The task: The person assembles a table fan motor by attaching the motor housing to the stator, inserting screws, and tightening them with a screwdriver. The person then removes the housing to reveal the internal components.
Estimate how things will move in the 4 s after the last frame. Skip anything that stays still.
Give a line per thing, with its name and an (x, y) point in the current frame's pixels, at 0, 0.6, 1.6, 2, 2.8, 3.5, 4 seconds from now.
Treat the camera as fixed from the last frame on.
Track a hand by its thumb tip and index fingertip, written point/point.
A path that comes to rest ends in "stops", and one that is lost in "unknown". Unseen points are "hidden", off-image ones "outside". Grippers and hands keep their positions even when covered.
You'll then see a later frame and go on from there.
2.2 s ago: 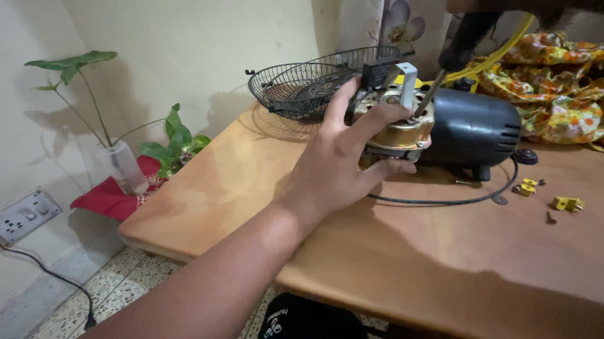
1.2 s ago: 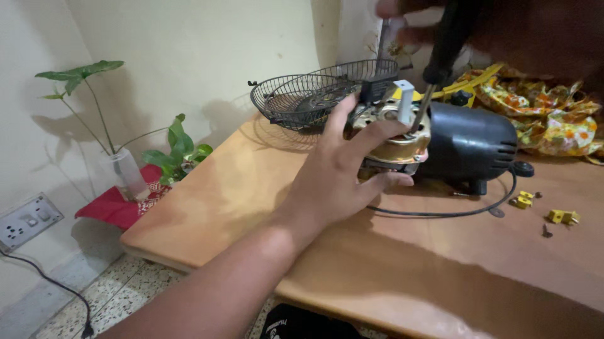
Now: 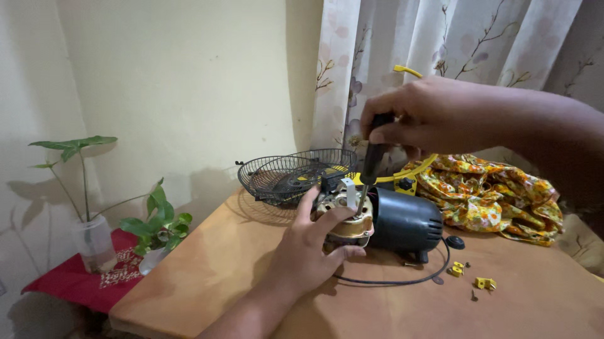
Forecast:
black-handled screwdriver: (374, 160) (369, 163) (374, 166) (371, 168) (380, 173) (366, 167) (368, 173)
right hand: (371, 141)/(369, 141) (366, 146)/(366, 132) (379, 181)/(359, 152) (361, 156)/(369, 152) (365, 161)/(395, 155) (373, 164)/(358, 157) (380, 179)/(362, 169)

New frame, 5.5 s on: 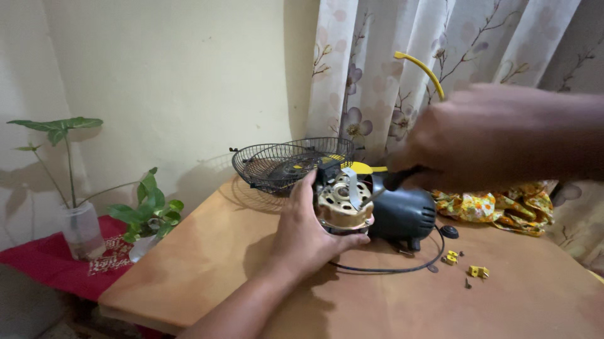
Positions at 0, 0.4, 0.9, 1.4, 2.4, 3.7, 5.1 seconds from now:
black-handled screwdriver: (401, 176) (438, 229) (449, 253) (449, 288) (447, 292) (438, 273) (434, 277)
brass-colored fan motor: (344, 202) (358, 219) (372, 223) (375, 242) (373, 244) stops
left hand: (366, 239)/(314, 167) (372, 256)/(340, 174) (376, 253)/(361, 182) (374, 270)/(375, 202) stops
right hand: (417, 189)/(423, 178) (446, 243)/(430, 222) (449, 270)/(453, 249) (455, 300)/(448, 276) (448, 301)/(441, 276) (451, 289)/(432, 265) (443, 290)/(419, 264)

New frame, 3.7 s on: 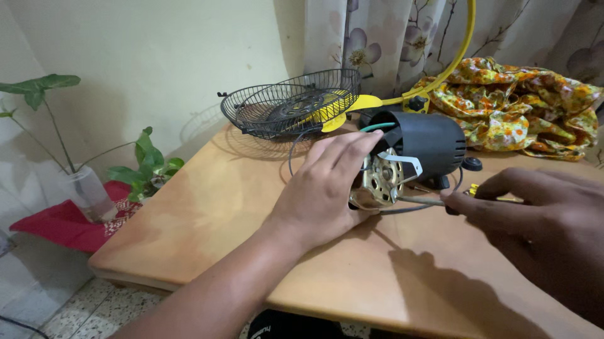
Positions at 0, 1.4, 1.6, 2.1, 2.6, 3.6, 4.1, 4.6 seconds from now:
black-handled screwdriver: (455, 205) (450, 210) (455, 211) (481, 221) (502, 223) stops
brass-colored fan motor: (376, 181) (372, 179) (373, 178) (375, 175) (375, 173) (385, 167) (356, 139) (335, 142)
black plastic motor housing: (423, 145) (423, 145) (423, 145) (423, 145) (423, 145) (430, 139) (435, 146) (431, 147)
left hand: (374, 210)/(379, 132) (373, 208)/(379, 132) (373, 211)/(378, 134) (377, 210)/(374, 127) (374, 211)/(370, 135) (423, 193)/(344, 135) (369, 126)/(336, 139) (336, 98)/(343, 133)
right hand: (469, 222)/(448, 197) (460, 223)/(432, 198) (453, 219)/(432, 202) (475, 233)/(466, 204) (490, 202)/(493, 159) (425, 158)/(422, 114) (432, 143)/(431, 113) (422, 146)/(434, 109)

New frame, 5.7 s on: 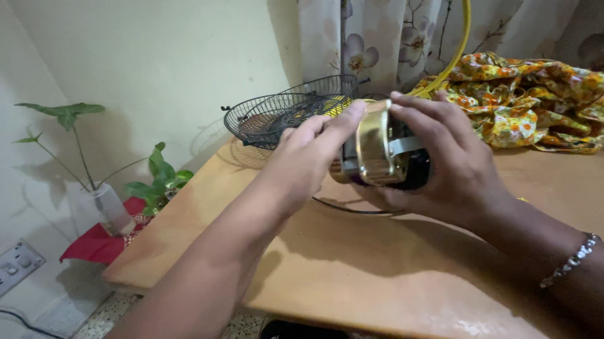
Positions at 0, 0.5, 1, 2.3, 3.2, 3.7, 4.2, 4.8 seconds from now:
brass-colored fan motor: (368, 144) (349, 170) (340, 151) (344, 153) hidden hidden hidden hidden
black plastic motor housing: (415, 151) (398, 151) (411, 148) (402, 157) (374, 138) (372, 140) (382, 135) (383, 126)
left hand: (358, 108)/(348, 132) (316, 121)/(363, 147) (309, 114)/(346, 132) (337, 119)/(355, 136) (313, 116)/(334, 138) (304, 118)/(354, 117) (326, 129)/(365, 135) (343, 146)/(365, 135)
right hand: (375, 187)/(395, 108) (376, 189)/(409, 109) (428, 114)/(449, 79) (410, 167)/(415, 123) (402, 166)/(416, 96) (394, 171)/(435, 72) (398, 162)/(426, 90) (396, 160)/(442, 82)

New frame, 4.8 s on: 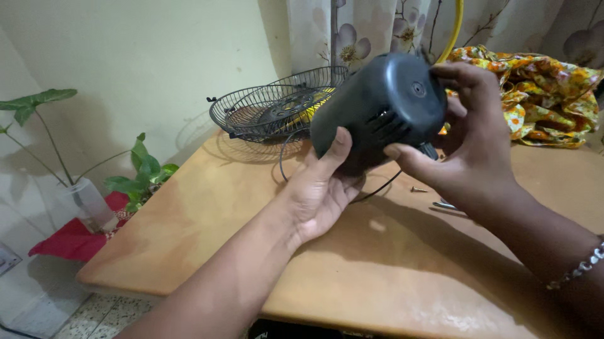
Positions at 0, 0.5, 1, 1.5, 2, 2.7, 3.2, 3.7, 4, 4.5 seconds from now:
black plastic motor housing: (377, 113) (376, 119) (377, 120) (380, 121) (380, 118) (381, 115) (375, 122) (358, 121) (352, 120) (351, 119)
left hand: (336, 136)/(358, 126) (335, 134)/(354, 131) (337, 139)/(337, 126) (338, 141)/(354, 125) (334, 140)/(353, 129) (329, 143)/(363, 134) (333, 140)/(356, 128) (322, 134)/(346, 129) (319, 132)/(345, 130) (318, 130)/(343, 130)
right hand: (390, 151)/(438, 70) (383, 159)/(425, 74) (386, 163)/(425, 80) (385, 169)/(427, 75) (385, 168)/(430, 75) (386, 172)/(429, 68) (524, 59)/(527, 44) (511, 122)/(508, 120) (515, 158)/(504, 156) (501, 145)/(494, 138)

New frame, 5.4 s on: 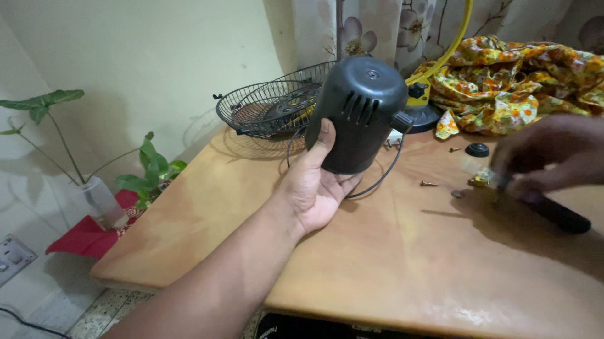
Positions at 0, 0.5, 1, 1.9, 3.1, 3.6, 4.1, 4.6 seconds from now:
black-handled screwdriver: (538, 201) (574, 148) (558, 174) (563, 179) (563, 179) (563, 179) (572, 158) (562, 176)
black plastic motor housing: (357, 114) (356, 114) (357, 115) (358, 114) (357, 114) (350, 110) (323, 98) (340, 107)
left hand: (322, 125)/(352, 126) (322, 125)/(352, 125) (323, 125)/(352, 128) (323, 124)/(353, 126) (322, 124)/(351, 126) (311, 122)/(343, 121) (290, 118)/(326, 111) (303, 119)/(339, 117)
right hand: (511, 190)/(501, 177) (550, 143)/(553, 140) (532, 162)/(534, 150) (496, 178)/(489, 166) (528, 157)/(523, 154) (530, 157)/(531, 143) (532, 162)/(534, 149) (505, 113)/(526, 86)

